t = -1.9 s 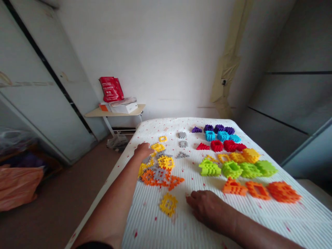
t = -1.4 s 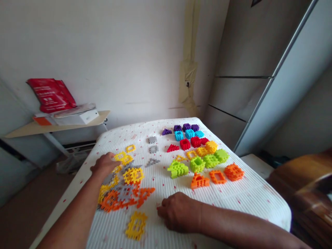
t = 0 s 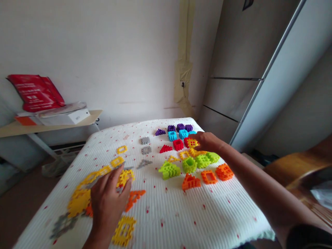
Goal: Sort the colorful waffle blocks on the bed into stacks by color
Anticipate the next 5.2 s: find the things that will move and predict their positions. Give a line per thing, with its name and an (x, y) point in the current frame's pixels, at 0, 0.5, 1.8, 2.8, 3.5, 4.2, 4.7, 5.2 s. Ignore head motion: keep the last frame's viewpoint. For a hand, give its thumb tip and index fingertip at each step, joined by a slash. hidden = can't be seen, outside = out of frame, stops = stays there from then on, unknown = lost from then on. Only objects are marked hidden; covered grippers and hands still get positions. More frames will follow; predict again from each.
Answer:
yellow square waffle block: (105, 170) (105, 170) (105, 172) (139, 176) (166, 161) hidden hidden hidden
left hand: (128, 178)/(125, 165) (120, 179)/(120, 169) (102, 174)/(103, 169) (133, 182)/(137, 182) (133, 183)/(134, 179) (120, 179)/(121, 177) (117, 179)/(120, 177) (107, 167)/(109, 164)
right hand: (195, 148)/(189, 139) (200, 153)/(193, 146) (188, 151)/(183, 149) (153, 183)/(144, 163) (171, 168)/(159, 157) (200, 153)/(191, 147) (199, 154)/(190, 149) (197, 152)/(187, 147)

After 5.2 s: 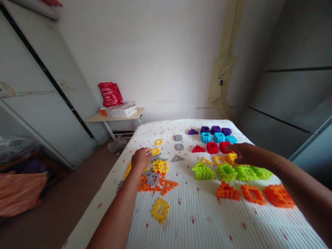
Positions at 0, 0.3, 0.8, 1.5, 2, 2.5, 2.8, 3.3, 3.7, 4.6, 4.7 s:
yellow square waffle block: (155, 151) (156, 151) (158, 145) (175, 171) (178, 179) (178, 178) (179, 177) (180, 176) (226, 149) hidden hidden
left hand: (150, 154)/(150, 152) (155, 153)/(151, 152) (156, 147)/(156, 146) (172, 169)/(169, 166) (176, 170)/(172, 164) (176, 172)/(172, 164) (176, 172)/(172, 164) (175, 172)/(172, 166) (166, 167)/(165, 164) (153, 162)/(151, 160) (143, 160)/(141, 159)
right hand: (237, 160)/(224, 152) (230, 167)/(217, 158) (223, 166)/(213, 159) (182, 182)/(175, 169) (180, 182)/(176, 170) (180, 180)/(175, 168) (181, 180)/(176, 168) (183, 181)/(177, 167) (229, 155)/(220, 143) (240, 162)/(228, 153) (239, 161)/(227, 153)

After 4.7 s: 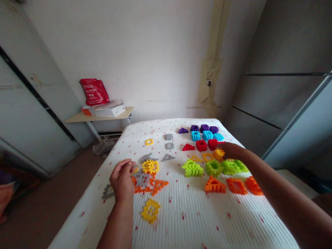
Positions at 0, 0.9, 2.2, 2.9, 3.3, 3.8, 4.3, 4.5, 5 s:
yellow open-frame waffle block: (150, 165) (144, 164) (167, 166) (210, 150) (207, 153) (208, 155) stops
left hand: (131, 162)/(130, 160) (140, 165)/(140, 165) (162, 169)/(166, 172) (158, 168)/(161, 168) (159, 169)/(161, 168) (158, 168)/(160, 168) (150, 168)/(147, 166) (151, 170)/(148, 169) (150, 165)/(148, 160)
right hand: (225, 157)/(215, 150) (172, 209)/(176, 211) (168, 174)/(168, 157) (216, 154)/(206, 147) (214, 158)/(207, 151) (213, 159)/(206, 153) (207, 151)/(204, 146) (197, 164)/(195, 162) (174, 199)/(178, 204)

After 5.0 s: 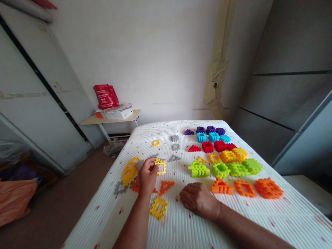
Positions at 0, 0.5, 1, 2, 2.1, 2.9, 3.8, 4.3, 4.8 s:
yellow open-frame waffle block: (160, 167) (161, 167) (163, 166) (175, 174) (174, 175) (215, 155) stops
left hand: (158, 165)/(156, 160) (159, 165)/(158, 163) (161, 166)/(159, 161) (173, 170)/(172, 171) (173, 170)/(173, 172) (163, 165)/(163, 166) (126, 164)/(127, 163) (125, 179)/(123, 174) (121, 180)/(123, 174)
right hand: (181, 197)/(185, 203) (181, 196)/(185, 200) (182, 196)/(185, 199) (177, 179)/(174, 167) (177, 177)/(174, 166) (220, 159)/(213, 151) (219, 160)/(211, 155) (209, 155)/(206, 151) (183, 187)/(180, 189)

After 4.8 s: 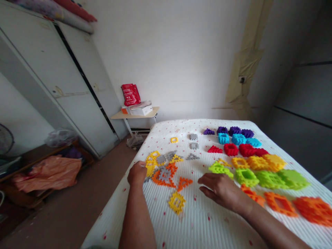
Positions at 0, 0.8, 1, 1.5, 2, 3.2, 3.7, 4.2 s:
solid yellow waffle block: (149, 169) (183, 169) (189, 177) (194, 180) (264, 148) (275, 158) stops
left hand: (143, 169)/(145, 165) (177, 167)/(176, 167) (183, 173)/(184, 173) (188, 175)/(189, 173) (178, 165)/(177, 162) (168, 160)/(166, 157) (146, 162)/(146, 159) (149, 165)/(148, 165)
right hand: (203, 187)/(200, 188) (197, 185)/(195, 171) (195, 189)/(193, 169) (195, 197)/(190, 172) (267, 158)/(256, 141) unknown

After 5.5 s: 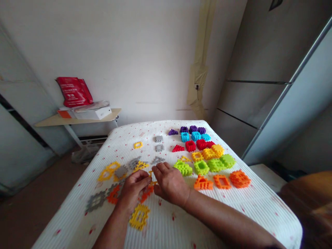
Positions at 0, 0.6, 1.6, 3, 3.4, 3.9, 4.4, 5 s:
yellow open-frame waffle block: (152, 177) (199, 149) (196, 153) stops
yellow square waffle block: (105, 175) (105, 175) hidden (117, 175) (119, 174) (121, 170) (124, 166) (150, 170)
left hand: (151, 177)/(148, 178) (139, 170)/(139, 171) (126, 169)/(125, 168) (121, 179)/(120, 171) (126, 175)/(120, 170) (114, 173)/(115, 176) (117, 169)/(117, 170) (144, 173)/(144, 173)
right hand: (156, 184)/(153, 174) (202, 154)/(196, 146) (202, 157)/(194, 151) (168, 182)/(166, 184) (167, 185)/(166, 189) (162, 194)/(164, 196) (161, 192)/(159, 192) (153, 180)/(153, 161)

